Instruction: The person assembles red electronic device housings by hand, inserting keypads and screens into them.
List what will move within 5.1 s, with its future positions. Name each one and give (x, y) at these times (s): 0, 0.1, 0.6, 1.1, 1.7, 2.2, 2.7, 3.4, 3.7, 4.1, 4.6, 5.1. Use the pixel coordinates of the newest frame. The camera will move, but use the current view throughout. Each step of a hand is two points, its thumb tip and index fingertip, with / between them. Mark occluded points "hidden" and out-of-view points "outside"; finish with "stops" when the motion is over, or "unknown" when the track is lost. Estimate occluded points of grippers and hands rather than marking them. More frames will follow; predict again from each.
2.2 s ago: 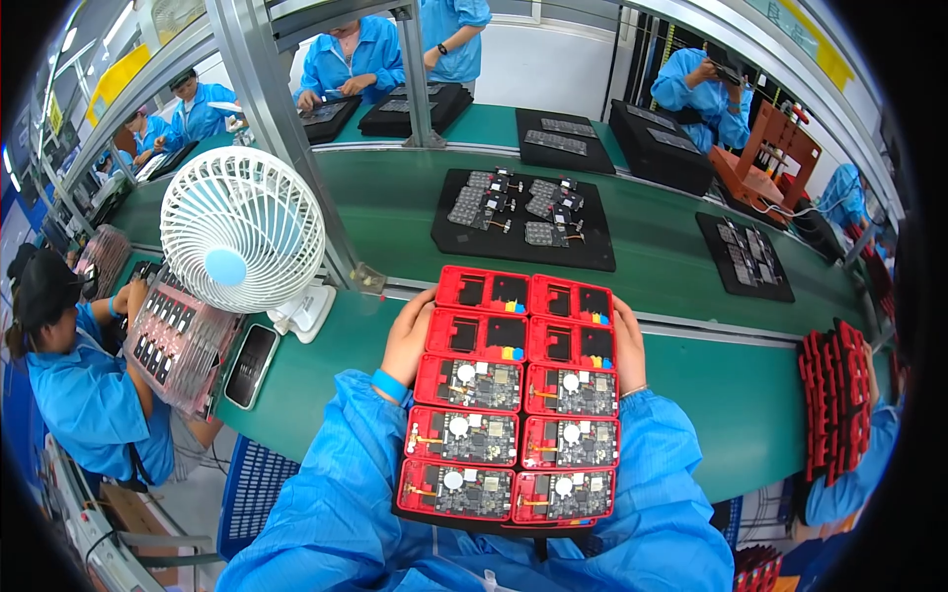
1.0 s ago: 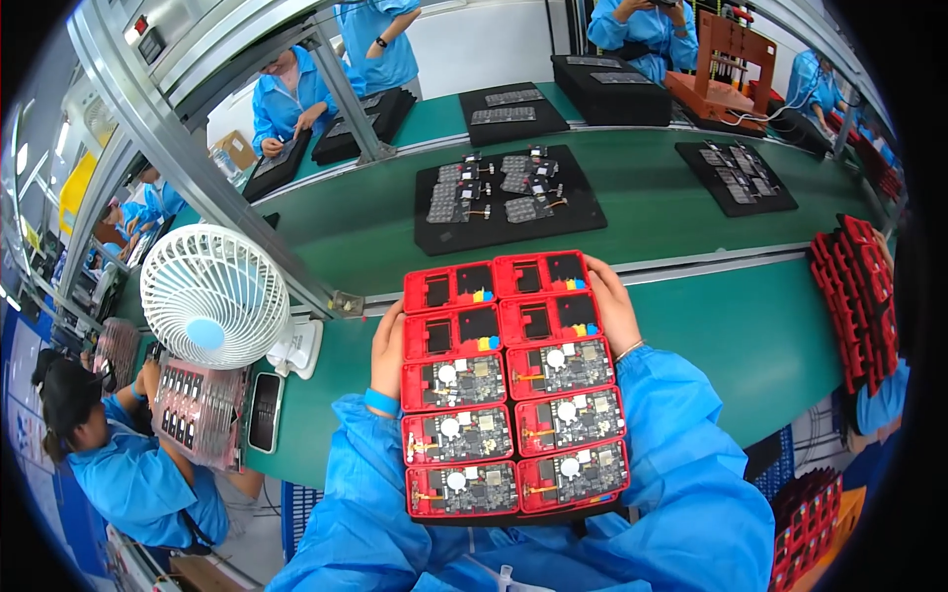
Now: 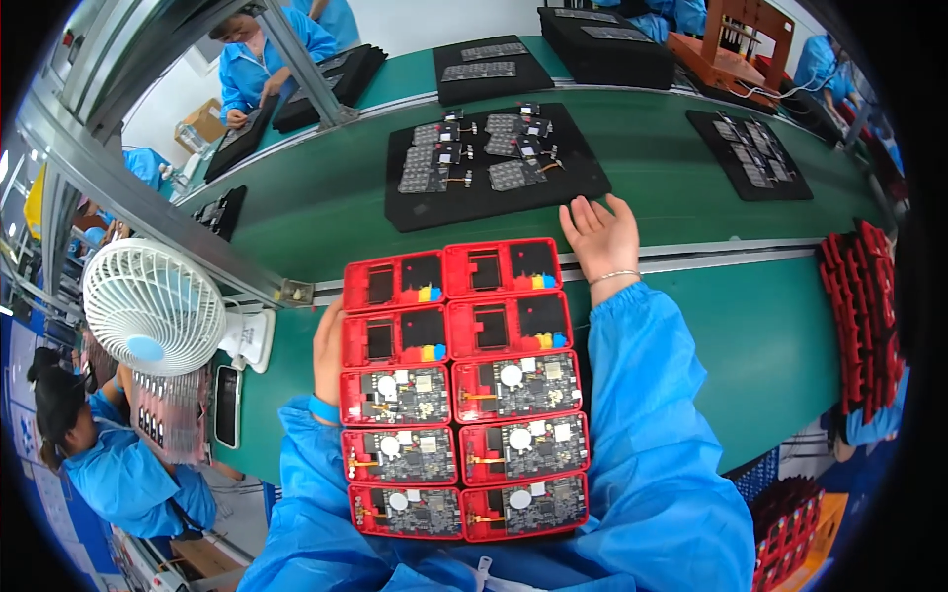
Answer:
black foam tray: (493, 167) (493, 167) (581, 164) (670, 283) (673, 337) (710, 323) stops
keypad circuit board with screen: (425, 182) (425, 182) (532, 185) (659, 326) (712, 413) (728, 418) (721, 407) (712, 435) (529, 533) (494, 551) (447, 467) (535, 324)
keypad circuit board with screen: (430, 157) (430, 157) (526, 161) (646, 297) (690, 409) (699, 455) stops
keypad circuit board with screen: (436, 135) (436, 135) (518, 137) (625, 260) (645, 396) (669, 434) stops
keypad circuit board with screen: (515, 175) (515, 175) (618, 164) (735, 284) (733, 308) (744, 331) stops
clear film with red tab: hidden hidden hidden hidden hidden hidden hidden (721, 398) (518, 508) (544, 528) (578, 551) (618, 346)
left hand: (341, 313)/(355, 293) (345, 314)/(357, 294) (346, 316)/(350, 291) (346, 313)/(353, 289) (365, 323)/(359, 288) (346, 306)/(358, 281) (344, 299)/(364, 280) (286, 332)/(302, 298) (446, 577)/(429, 571) (380, 584)/outside (508, 569)/(551, 566) (457, 362)/(460, 338)
right hand: (609, 194)/(593, 197) (592, 186)/(588, 185) (676, 176)/(690, 172) (778, 288)/(784, 273) (754, 270)/(754, 242) (736, 399)/(756, 393) (724, 413)/(739, 403) (752, 414)/(714, 392) (561, 543)/(554, 435) (483, 568)/(471, 512) (463, 493)/(461, 451) (538, 344)/(525, 319)

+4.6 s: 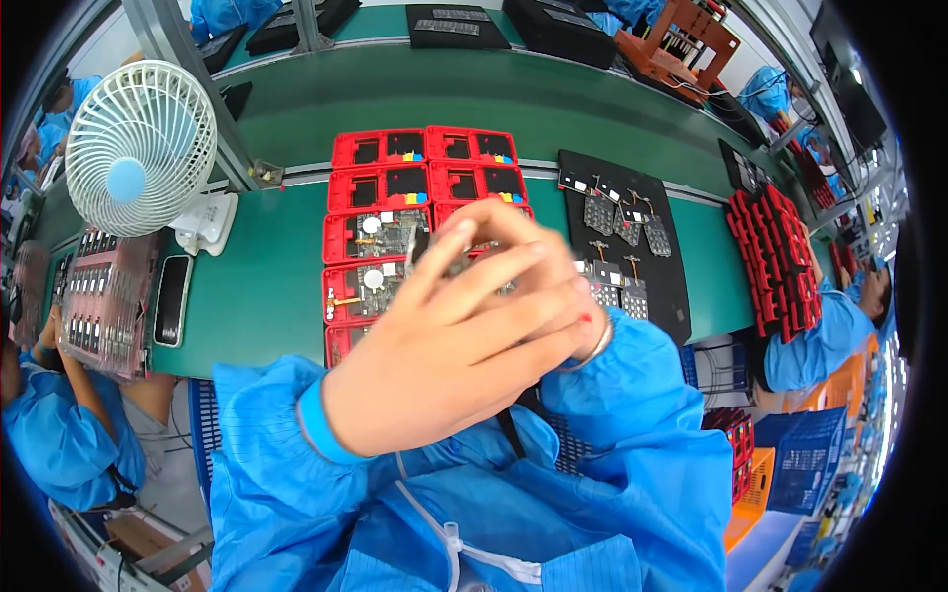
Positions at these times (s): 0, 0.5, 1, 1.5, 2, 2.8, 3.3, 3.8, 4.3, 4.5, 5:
keypad circuit board with screen: (438, 259) (488, 186) (485, 187) (478, 189) (479, 189) (492, 179) (482, 180) hidden hidden hidden hidden
red device housing: (477, 184) (477, 184) (477, 184) (477, 184) (477, 184) (484, 178) (480, 178) (508, 191) (547, 211) (538, 216) (531, 219)
clear film with red tab: (579, 303) (559, 199) (559, 197) (574, 207) (581, 209) (578, 188) (555, 193) (522, 238) (535, 234) (541, 247) (535, 213)
left hand: (510, 365)/(562, 319) (424, 209)/(429, 187) (427, 208)/(429, 196) (439, 209)/(449, 192) (446, 208)/(443, 206) (448, 213)/(454, 193) (442, 161)/(455, 134) (511, 219)/(517, 194) (507, 217)/(504, 187) (513, 236)/(516, 217) (497, 214)/(501, 199)
right hand: (461, 273)/(457, 232) (491, 201)/(482, 178) (498, 201)/(467, 163) (498, 198)/(494, 190) (509, 196)/(497, 184) (504, 203)/(486, 164) (488, 210)/(474, 175) (468, 212)/(468, 201) (609, 228)/(538, 197) (610, 234)/(530, 209) (597, 237)/(523, 204)

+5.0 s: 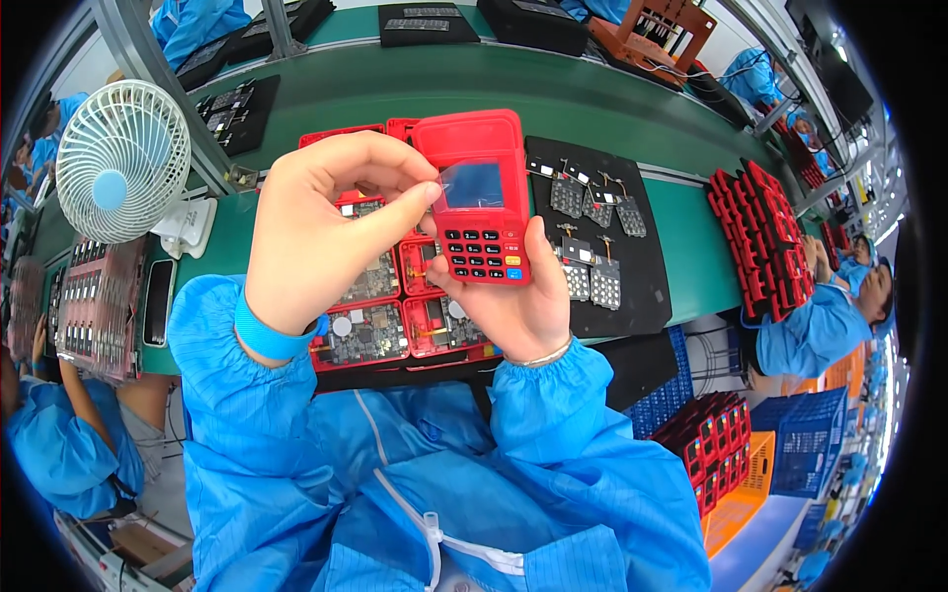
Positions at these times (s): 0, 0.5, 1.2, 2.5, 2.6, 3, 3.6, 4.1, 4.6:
keypad circuit board with screen: (604, 283) (604, 283) hidden (614, 273) (586, 275) (599, 262) (432, 266) (417, 202) (353, 187)
red device housing: (476, 198) (471, 198) (431, 164) (444, 167) stops
clear film with red tab: hidden hidden hidden hidden hidden (588, 226) (379, 222) (444, 184) (393, 169)
left hand: (427, 191)/(431, 178) (425, 198)/(427, 180) (315, 174)/(297, 149) (266, 258)/(267, 241) (267, 258)/(268, 241) (260, 250)/(262, 234) (331, 231)/(324, 215) (354, 244)/(361, 197) (297, 207)/(297, 193)
right hand: (541, 211)/(468, 185) (539, 209)/(462, 186) (470, 204)/(447, 159) (602, 276)/(615, 265) (587, 277)/(600, 266) (600, 240)/(605, 219) (407, 243)/(407, 174) (364, 204)/(358, 165) (352, 197)/(332, 176)

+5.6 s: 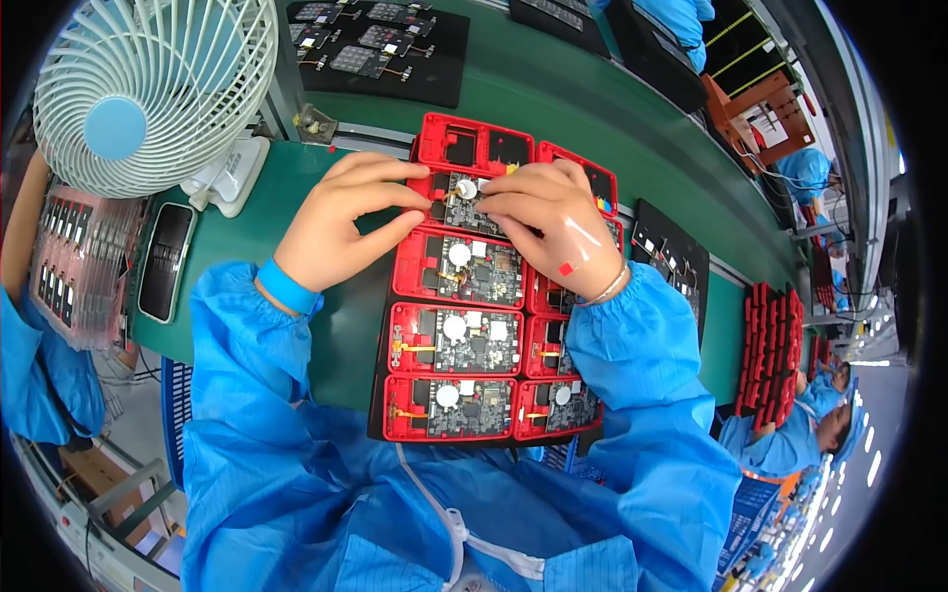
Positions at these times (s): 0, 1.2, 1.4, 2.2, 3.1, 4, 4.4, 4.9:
keypad circuit board with screen: (471, 204) (503, 218) hidden hidden hidden hidden (501, 215) (484, 208)
red device housing: (461, 203) (478, 204) (492, 204) (568, 211) (569, 216) (568, 224) (480, 208) (469, 203)
clear film with red tab: (578, 244) (571, 261) (564, 292) (577, 210) (574, 248) (550, 199) hidden hidden
left hand: (414, 221)/(422, 204) (419, 189)/(399, 174) (547, 272)/(592, 212) (531, 221)/(530, 197) (526, 236)/(527, 205) (521, 222)/(497, 175) (312, 188)/(303, 178) (444, 202)/(454, 170)
right hand: (496, 224)/(489, 199) (484, 253)/(489, 204) (470, 261)/(473, 235) (642, 212)/(538, 194) (646, 217)/(530, 188) (643, 222)/(528, 192) (484, 241)/(485, 187) (476, 236)/(478, 208)

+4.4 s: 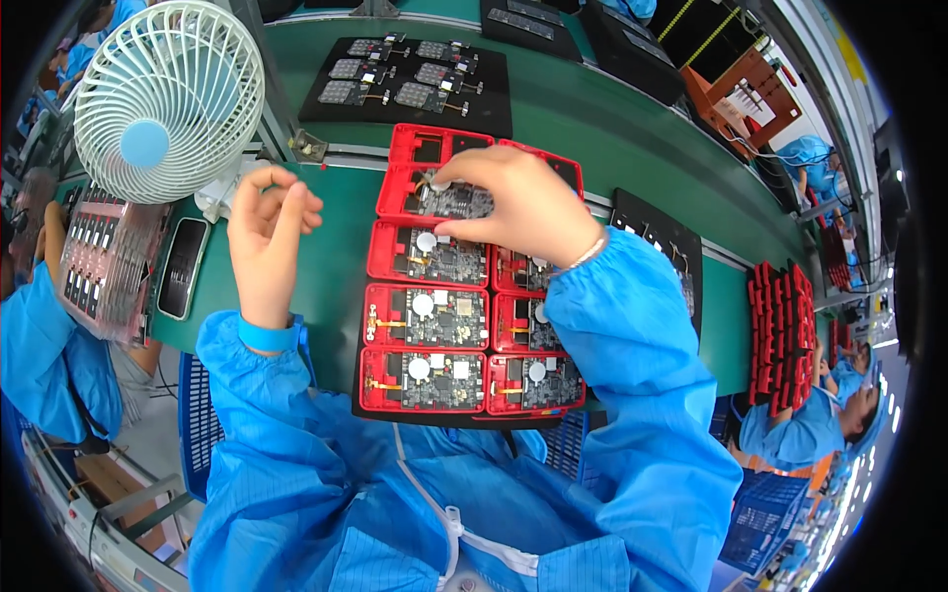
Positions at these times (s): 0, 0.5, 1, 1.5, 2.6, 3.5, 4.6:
keypad circuit board with screen: hidden hidden hidden (619, 332) (576, 316) (577, 181) (530, 174)
clear film with red tab: hidden hidden hidden hidden (564, 268) (657, 208) (596, 180)
left hand: (301, 189)/(294, 182) (415, 199)/(421, 171) (376, 172)/(372, 172) (372, 183)/(369, 207) (549, 350)/(563, 321) (522, 162)/(535, 135) (489, 179)/(503, 135)
right hand: (449, 228)/(445, 181) (447, 228)/(448, 204) (459, 236)/(450, 193) (610, 342)/(644, 326) (603, 278)/(570, 220) (569, 196)/(575, 162) (537, 185)/(522, 162)

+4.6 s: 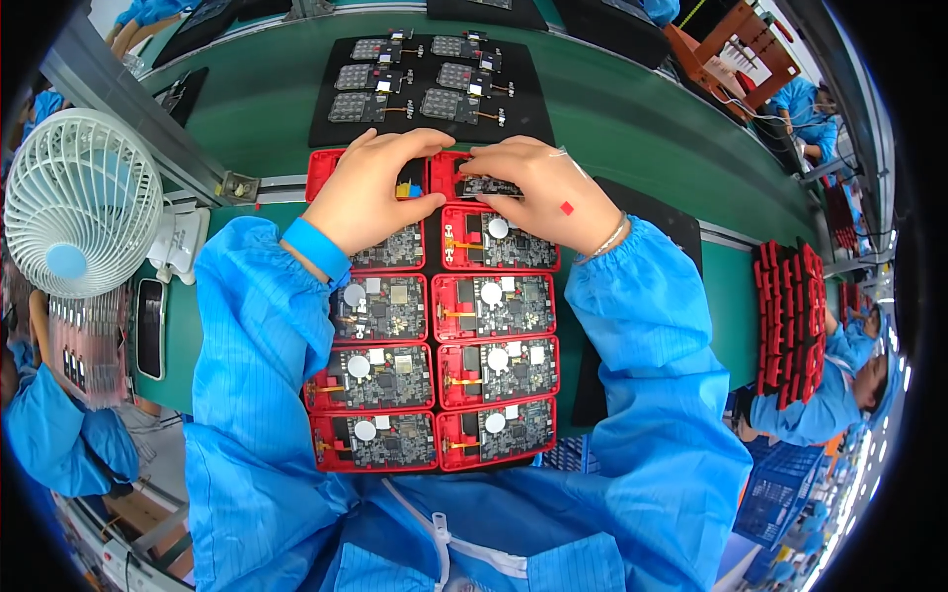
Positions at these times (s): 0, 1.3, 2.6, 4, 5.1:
keypad circuit board with screen: (486, 184) (495, 181) hidden (510, 165) (504, 169)
red device housing: (481, 178) (495, 182) (538, 189) (496, 164) (491, 168)
clear film with red tab: (567, 182) (595, 177) (545, 226) hidden hidden
left hand: (438, 196)/(448, 142) (436, 202)/(457, 186) (482, 239)/(482, 200) (322, 170)/(296, 112) (289, 216)/(285, 193)
right hand: (496, 196)/(475, 171) (510, 208)/(505, 175) (641, 210)/(524, 185) (516, 217)/(526, 164) (679, 282)/(697, 280)

